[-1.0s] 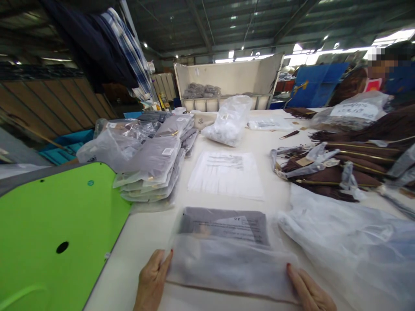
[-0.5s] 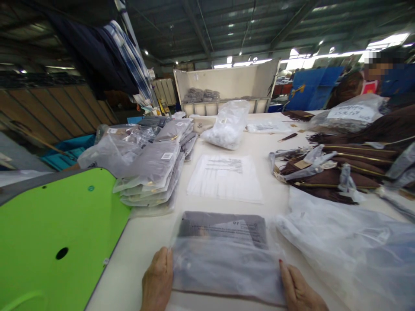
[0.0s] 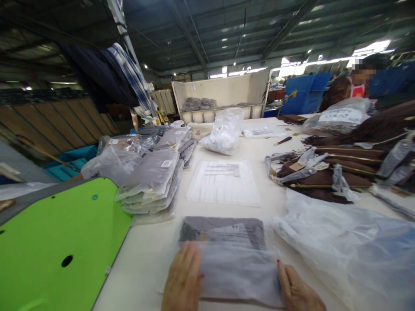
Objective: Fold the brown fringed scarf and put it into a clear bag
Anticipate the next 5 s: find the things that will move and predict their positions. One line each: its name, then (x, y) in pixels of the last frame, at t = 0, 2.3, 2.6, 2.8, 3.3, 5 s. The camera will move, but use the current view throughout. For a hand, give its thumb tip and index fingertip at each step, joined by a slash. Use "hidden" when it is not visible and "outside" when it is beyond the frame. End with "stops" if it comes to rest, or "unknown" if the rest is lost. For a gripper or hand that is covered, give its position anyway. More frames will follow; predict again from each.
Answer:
right hand: (294, 285)/(275, 265) outside outside (257, 255)/(259, 264) (262, 237)/(261, 237) outside

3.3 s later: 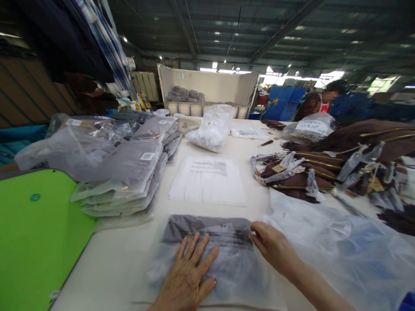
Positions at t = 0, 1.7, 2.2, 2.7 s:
dark item packed in a clear bag: (211, 261) hidden hidden (198, 264)
right hand: (248, 239)/(247, 238) outside outside (197, 271)/(202, 282)

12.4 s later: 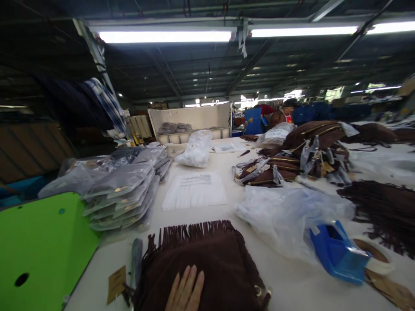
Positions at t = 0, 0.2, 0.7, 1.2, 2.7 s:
brown fringed scarf-like pouch: (195, 270) (198, 271) (191, 278) (193, 273) (190, 278)

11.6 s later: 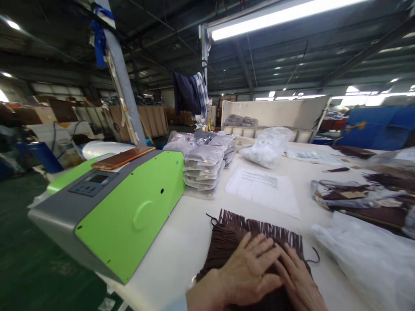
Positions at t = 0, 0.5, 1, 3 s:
brown fringed scarf-like pouch: (256, 263) (256, 256) (259, 242) (257, 275)
left hand: (280, 278)/(277, 245) (218, 221)/(214, 225) (232, 215)/(235, 224) (228, 221)/(223, 220)
right hand: (280, 269)/(269, 255) (317, 256)/(312, 263) (296, 236)/(287, 242) unknown

